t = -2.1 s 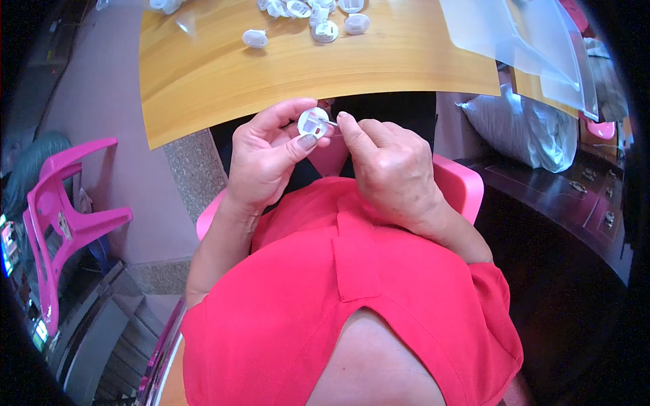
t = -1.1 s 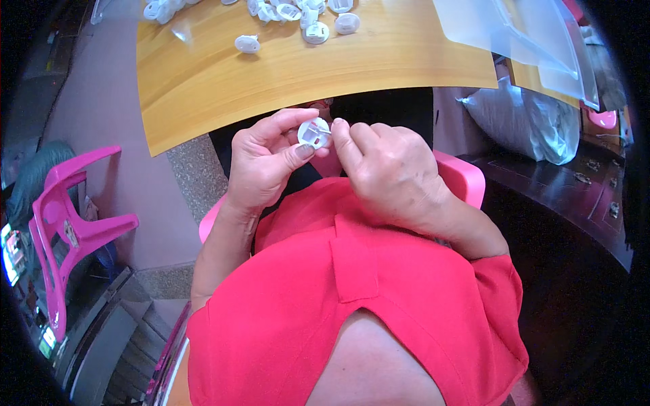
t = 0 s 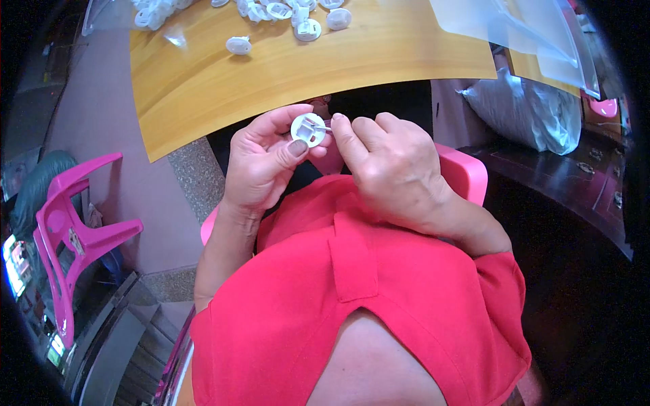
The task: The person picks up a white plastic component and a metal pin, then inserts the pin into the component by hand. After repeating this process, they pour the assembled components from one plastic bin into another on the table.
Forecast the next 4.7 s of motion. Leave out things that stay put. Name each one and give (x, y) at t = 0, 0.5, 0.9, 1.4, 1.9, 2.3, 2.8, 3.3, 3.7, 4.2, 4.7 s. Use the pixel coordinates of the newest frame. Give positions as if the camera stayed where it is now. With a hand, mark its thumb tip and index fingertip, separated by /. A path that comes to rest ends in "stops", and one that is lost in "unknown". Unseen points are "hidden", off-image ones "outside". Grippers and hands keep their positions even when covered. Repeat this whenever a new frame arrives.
thin metal pin tool: (325, 128) (328, 132) (323, 131) (326, 130) (325, 130) (324, 122) (313, 135) (322, 126) (320, 127) (317, 124) (314, 130)
round white plastic component: (308, 130) (310, 131) (310, 132) (308, 133) (307, 124) (304, 120) (306, 123) (305, 122) (305, 122) (301, 118) (299, 122)
right hand: (358, 153)/(346, 120) (361, 158)/(348, 124) (345, 153)/(348, 126) (354, 156)/(355, 141) (352, 152)/(344, 141) (344, 146)/(326, 132) (335, 155)/(328, 146) (340, 152)/(336, 137) (337, 154)/(333, 139) (334, 150)/(331, 136) (330, 153)/(327, 147)

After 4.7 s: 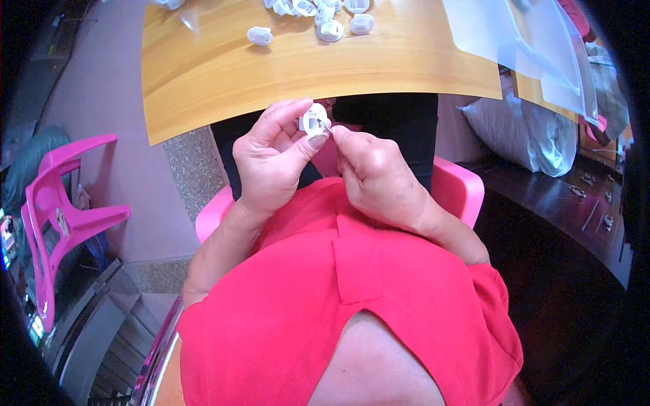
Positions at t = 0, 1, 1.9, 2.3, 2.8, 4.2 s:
thin metal pin tool: (328, 130) (350, 121) (339, 134) (337, 136) (362, 105) (345, 97)
round white plastic component: (314, 120) (324, 125) (336, 129) (331, 131) hidden hidden
round white plastic component: (260, 36) (260, 36) (260, 36) (260, 36) (260, 36) (320, 109)
left hand: (322, 140)/(312, 104) (326, 142)/(318, 111) (330, 141)/(335, 119) (323, 135)/(330, 115) unknown
right hand: (341, 155)/(339, 148) (376, 150)/(367, 131) (366, 157)/(365, 144) (364, 159)/(365, 147) (380, 128)/(381, 121) (333, 105)/(323, 108)

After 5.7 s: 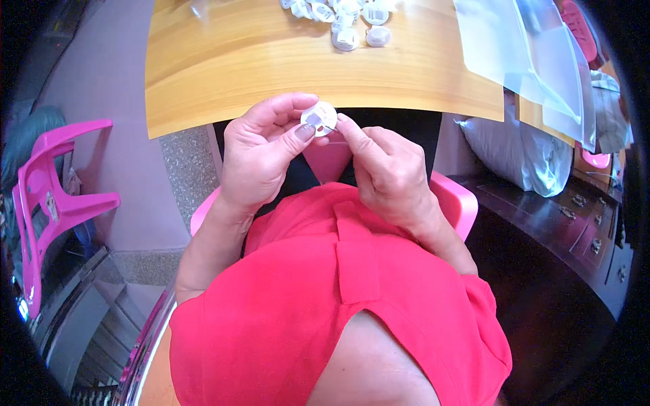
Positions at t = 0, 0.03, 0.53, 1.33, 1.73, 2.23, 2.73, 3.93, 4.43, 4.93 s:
thin metal pin tool: (331, 128) (332, 129) (333, 121) (338, 121) (343, 122) (336, 125) (332, 126) (319, 109) (314, 106) (312, 106)
round white plastic component: (319, 119) (319, 118) (319, 118) (319, 119) (321, 119) (321, 122) (317, 123) (303, 109) (299, 105) (298, 106)
left hand: (311, 129)/(314, 99) (311, 129)/(315, 99) (313, 129)/(314, 101) (314, 131)/(314, 101) (316, 133)/(317, 103) (318, 134)/(317, 105) (316, 134)/(315, 109) (298, 126)/(295, 94) (295, 121)/(290, 91) (301, 126)/(291, 94)
right hand: (368, 153)/(341, 118) (367, 153)/(341, 119) (337, 147)/(338, 116) (349, 150)/(353, 118) (357, 153)/(357, 118) (349, 155)/(352, 122) (355, 157)/(351, 117) (338, 142)/(337, 105) (338, 135)/(336, 100) (338, 138)/(333, 97)

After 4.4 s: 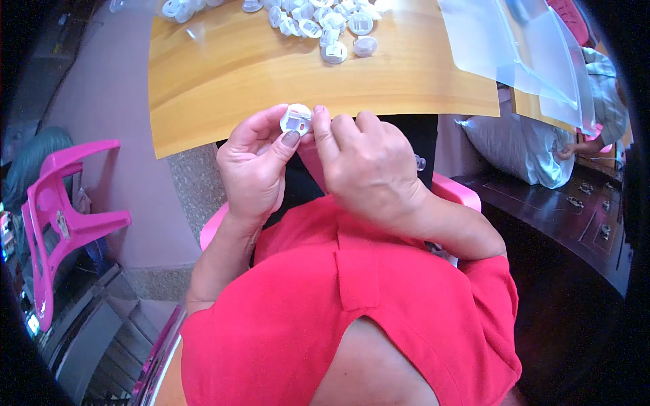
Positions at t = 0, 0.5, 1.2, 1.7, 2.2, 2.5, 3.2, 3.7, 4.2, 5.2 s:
thin metal pin tool: (309, 120) (307, 120) (321, 123) (324, 131) (332, 126) (326, 130) (330, 131) (325, 135) (320, 133) (332, 153)
round white plastic component: (297, 120) (296, 120) (308, 127) (313, 136) (312, 130) (314, 132) (314, 129) (313, 130) (309, 128) (323, 151)
left hand: (292, 134)/(286, 108) (298, 139)/(286, 110) (299, 140)/(296, 110) (308, 151)/(305, 123) (308, 143)/(306, 116) (310, 146)/(307, 118) (317, 149)/(309, 116) (316, 147)/(309, 116) (314, 147)/(304, 116) (325, 158)/(331, 135)
right hand: (333, 145)/(329, 112) (333, 148)/(326, 110) (344, 151)/(342, 118) (353, 161)/(343, 126) (347, 155)/(353, 142) (357, 161)/(342, 127) (343, 162)/(342, 138) (338, 165)/(335, 145) (336, 168)/(330, 131) (358, 176)/(354, 159)

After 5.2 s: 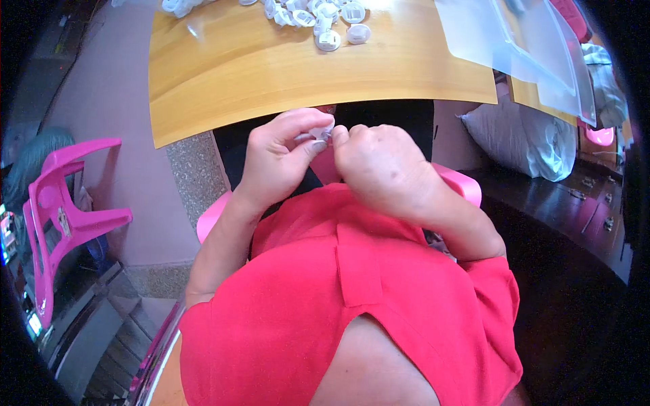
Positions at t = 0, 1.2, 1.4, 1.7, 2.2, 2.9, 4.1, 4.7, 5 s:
thin metal pin tool: (328, 135) (328, 137) (329, 138) (330, 136) (331, 131) hidden (335, 135) (346, 125) (343, 130)
left hand: (322, 140)/(327, 118) (312, 133)/(323, 120) (316, 134)/(326, 121) (315, 132)/(326, 120) (307, 129)/(321, 113) (307, 135)/(320, 125) outside unknown
right hand: (355, 157)/(351, 141) (367, 150)/(355, 140) (370, 149)/(355, 139) (370, 151)/(354, 140) (362, 152)/(358, 138) (356, 159)/(351, 145) (355, 156)/(352, 146) (362, 147)/(362, 143) (357, 149)/(361, 144)

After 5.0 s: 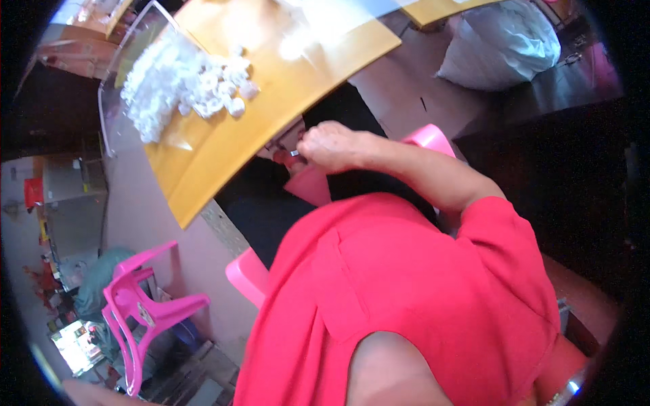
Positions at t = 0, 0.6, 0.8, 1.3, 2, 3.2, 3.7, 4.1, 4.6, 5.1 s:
thin metal pin tool: (296, 153) (303, 151) (299, 155) (294, 154) (282, 106) (245, 155) (250, 153) (249, 150) (249, 150) (256, 144)
round white plastic component: (249, 90) (249, 90) (249, 90) (249, 90) (250, 109) (225, 157) (233, 159) (233, 156) (236, 155) (239, 149)
left hand: outside outside (136, 384)/(127, 384) (175, 141)/(166, 129) (250, 115)/(252, 118) (230, 170)/(223, 144) (238, 170)/(233, 145) (237, 166)/(234, 142) (242, 164)/(236, 143) (233, 155)/(238, 136)
right hand: (312, 161)/(317, 156) (326, 155)/(322, 156) (324, 155)/(321, 154) (316, 154)/(312, 154) (282, 121)/(275, 109) (265, 162)/(241, 147) (269, 163)/(244, 145) (271, 163)/(246, 146) (276, 155)/(244, 142) (285, 147)/(256, 136)

